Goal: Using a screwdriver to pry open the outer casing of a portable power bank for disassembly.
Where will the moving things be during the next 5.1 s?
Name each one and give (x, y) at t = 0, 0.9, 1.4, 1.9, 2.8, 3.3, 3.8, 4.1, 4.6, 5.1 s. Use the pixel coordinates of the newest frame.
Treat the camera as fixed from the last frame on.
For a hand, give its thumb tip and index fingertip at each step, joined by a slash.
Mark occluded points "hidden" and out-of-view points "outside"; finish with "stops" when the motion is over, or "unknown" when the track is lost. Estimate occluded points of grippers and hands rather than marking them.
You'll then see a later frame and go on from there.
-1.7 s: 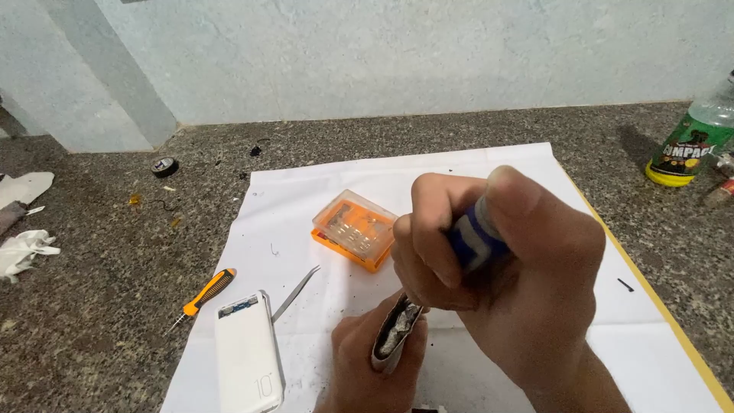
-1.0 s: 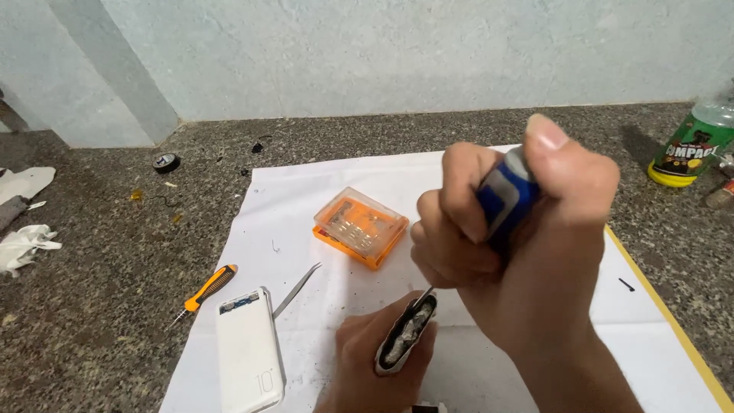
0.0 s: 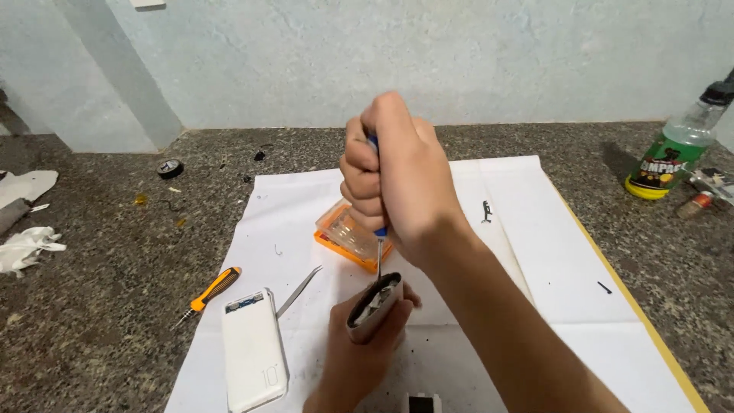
blue and gray handled screwdriver: (377, 195) (460, 207) (501, 260) (501, 301) (399, 194) (452, 283) (486, 255) (456, 236) (516, 350) (454, 222)
open-ended power bank casing: (375, 307) (385, 310) (384, 310) (383, 309) (382, 306) (379, 310) (400, 327) (392, 320) (394, 320) (399, 326)
left hand: (407, 300)/(412, 313) (413, 308)/(417, 310) (418, 314)/(417, 313) (417, 317)/(417, 309) (406, 312)/(413, 310) (413, 314)/(411, 311) (425, 333)/(430, 323) (417, 326)/(422, 323) (419, 326)/(424, 322) (422, 331)/(426, 328)
right hand: (369, 123)/(393, 156) (456, 165)/(459, 231) (519, 232)/(491, 285) (516, 289)/(495, 319) (394, 145)/(405, 214) (463, 269)/(454, 302) (494, 197)/(481, 275) (460, 184)/(453, 266) (537, 350)/(516, 365) (463, 166)/(454, 244)

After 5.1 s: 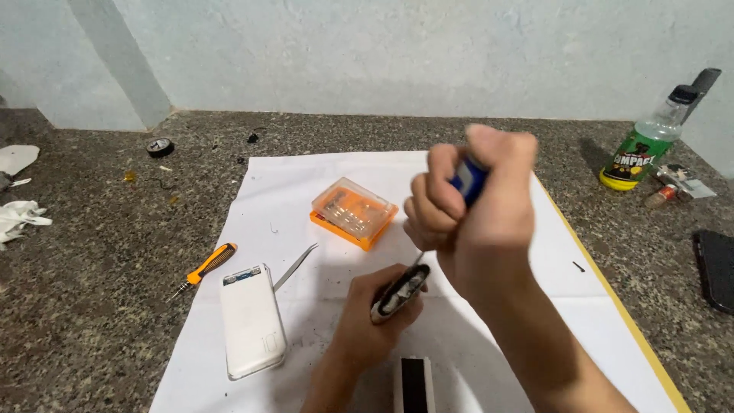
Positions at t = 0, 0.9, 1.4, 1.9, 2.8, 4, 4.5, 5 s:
blue and gray handled screwdriver: (464, 182) (468, 165) (465, 163) (455, 170) (460, 242) (503, 167) (493, 158) (487, 155)
open-ended power bank casing: (399, 294) (392, 286) (390, 285) (390, 285) (385, 288) (396, 299) stops
right hand: (474, 132)/(463, 203) (474, 123)/(465, 189) (470, 119)/(460, 182) (462, 125)/(453, 192) (474, 223)/(453, 266) (506, 137)/(507, 181) (493, 131)/(500, 171) (483, 128)/(492, 169)

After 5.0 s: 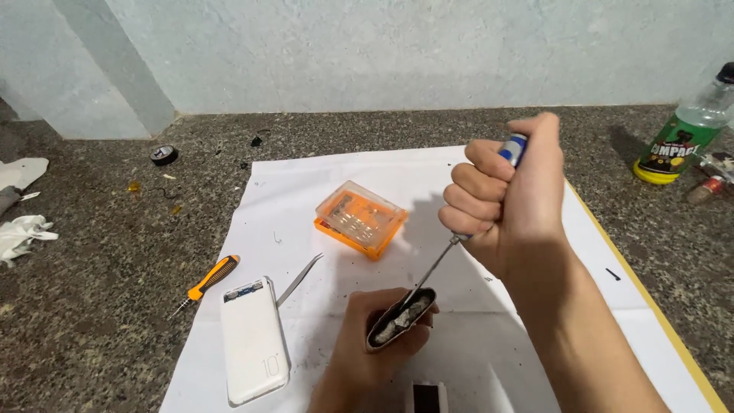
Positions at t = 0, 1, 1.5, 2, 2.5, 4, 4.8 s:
blue and gray handled screwdriver: (508, 157) (647, 347) (649, 411) (448, 214) (464, 310) (536, 291) (557, 244)
open-ended power bank casing: (401, 319) (400, 323) (404, 325) (395, 308) (384, 311) (404, 329) (402, 332)
left hand: (426, 329)/(436, 321) (429, 341)/(434, 331) (433, 343)/(438, 329) (420, 322)/(429, 318) (427, 321)/(404, 330) (428, 348)/(434, 342) (428, 351)/(436, 327)
right hand: (503, 124)/(515, 174) (711, 337)/(610, 379) outside (456, 150)/(450, 238) (482, 284)/(458, 338) (573, 250)/(524, 316) (567, 216)/(552, 262)

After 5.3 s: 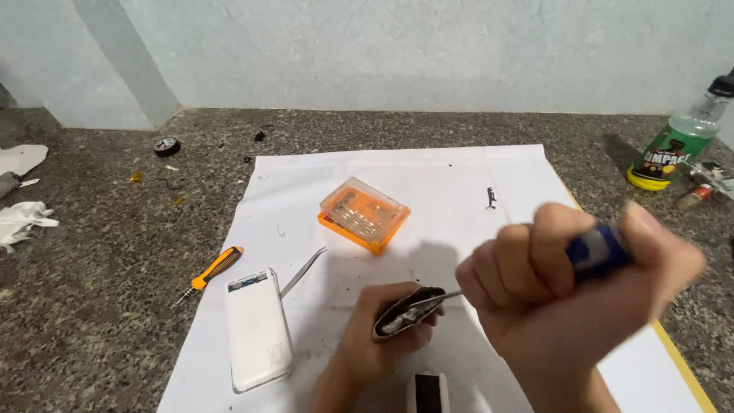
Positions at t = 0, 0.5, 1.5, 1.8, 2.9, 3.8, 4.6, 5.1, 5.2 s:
blue and gray handled screwdriver: (593, 252) (646, 346) (583, 254) (619, 320) (466, 285) (455, 231) (526, 178) (483, 183) (473, 184)
open-ended power bank casing: (408, 313) (411, 315) (414, 322) (414, 318) (388, 313) (395, 304) (414, 310) (404, 305) (402, 305)
left hand: (428, 331)/(440, 319) (435, 332)/(438, 313) (424, 340)/(434, 327) (432, 332)/(437, 324) (426, 319)/(403, 302) (422, 316)/(411, 319) (422, 326)/(435, 314) (423, 317)/(409, 323) (421, 315)/(409, 321)
right hand: (633, 218)/(566, 284) (707, 340)/(603, 373) (624, 221)/(558, 292) (681, 303)/(578, 349) (493, 240)/(462, 315) (476, 179)/(437, 261) (532, 139)/(516, 208) (359, 228)/(375, 293) (338, 236)/(390, 276)

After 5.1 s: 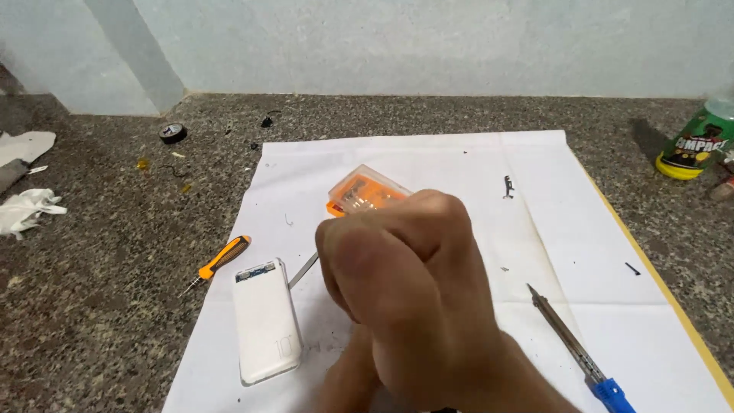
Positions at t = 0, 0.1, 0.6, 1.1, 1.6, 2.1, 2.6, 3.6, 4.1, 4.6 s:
blue and gray handled screwdriver: (512, 171) (501, 172) (439, 178) (506, 152) (515, 168) (517, 170) (531, 186) (446, 237) (509, 145) (465, 128)
open-ended power bank casing: (415, 302) (413, 301) (403, 296) (413, 306) (420, 311) (424, 308) (431, 314) (408, 311) (416, 294) (413, 292)
left hand: (435, 314)/(420, 321) (433, 312)/(420, 319) (428, 311)/(424, 315) (436, 311)/(422, 319) (431, 327)/(435, 320) (435, 325)/(439, 318) (440, 335)/(433, 326) (443, 306)/(443, 312) (428, 321)/(435, 316) (431, 320)/(431, 313)
right hand: (370, 222)/(389, 297) (346, 231)/(405, 277) (444, 104)/(441, 213) (507, 117)/(504, 180) (516, 140)/(517, 193) (515, 143)/(518, 193) (528, 164)/(532, 209) (456, 183)/(436, 242) (514, 96)/(506, 180) (465, 76)/(472, 157)

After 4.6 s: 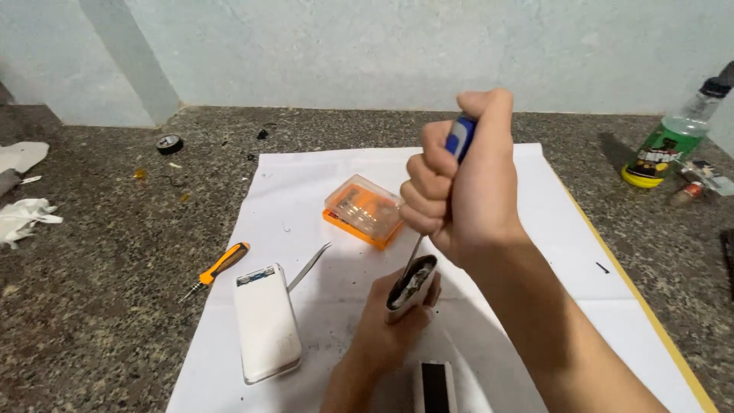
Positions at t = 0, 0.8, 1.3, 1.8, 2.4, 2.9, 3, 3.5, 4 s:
blue and gray handled screwdriver: (458, 141) (528, 197) (525, 202) (570, 202) (637, 225) (564, 234) (564, 230) (597, 225) (599, 220)
open-ended power bank casing: (412, 287) (439, 313) (438, 314) (433, 310) stops
left hand: (428, 311)/(428, 305) (440, 332)/(440, 323) (440, 335)/(443, 324) (437, 335)/(441, 322) (437, 330)/(439, 322) (438, 332)/(442, 326) (440, 332)/(446, 324) (440, 331)/(438, 327) (434, 331)/(444, 322)
right hand: (457, 99)/(463, 165) (523, 176)/(529, 214) (520, 186)/(527, 219) (587, 156)/(557, 237) (669, 163)/(607, 262) (581, 180)/(547, 264) (580, 180)/(549, 261) (620, 174)/(577, 259) (627, 165)/(580, 253)

